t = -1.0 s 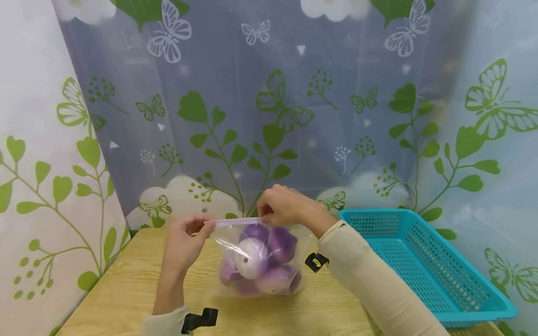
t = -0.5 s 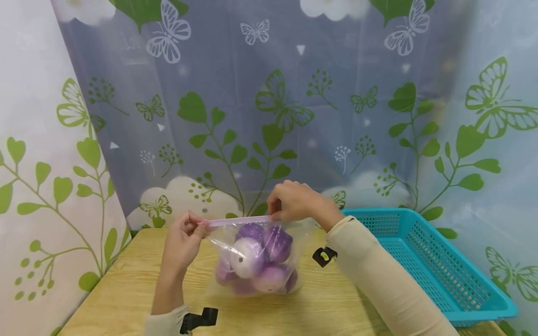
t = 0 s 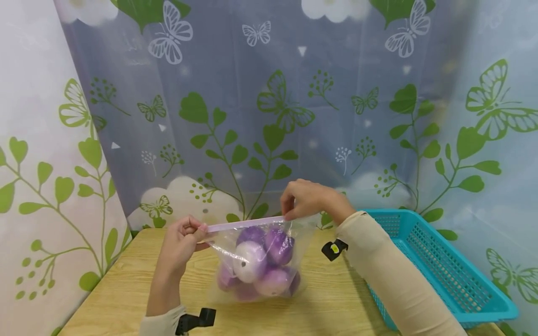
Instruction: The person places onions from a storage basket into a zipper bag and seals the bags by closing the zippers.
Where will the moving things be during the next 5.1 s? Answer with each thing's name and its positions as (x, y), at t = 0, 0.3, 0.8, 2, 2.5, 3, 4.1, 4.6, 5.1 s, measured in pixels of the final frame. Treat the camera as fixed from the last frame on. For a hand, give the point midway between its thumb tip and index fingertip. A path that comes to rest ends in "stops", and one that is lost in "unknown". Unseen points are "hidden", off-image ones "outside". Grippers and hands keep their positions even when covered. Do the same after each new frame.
clear zipper bag of purple onions: (258, 259) (257, 261) (255, 259) (258, 255) (254, 255) (250, 257) (274, 276) (273, 278) (278, 279)
left hand: (210, 226) (210, 226) (206, 228) (221, 227) (215, 232) (211, 232) (245, 235) (265, 249) (278, 246)
right hand: (286, 217) (294, 216) (302, 214) (298, 201) (288, 227) (284, 237) (298, 238) (278, 240) (278, 237)

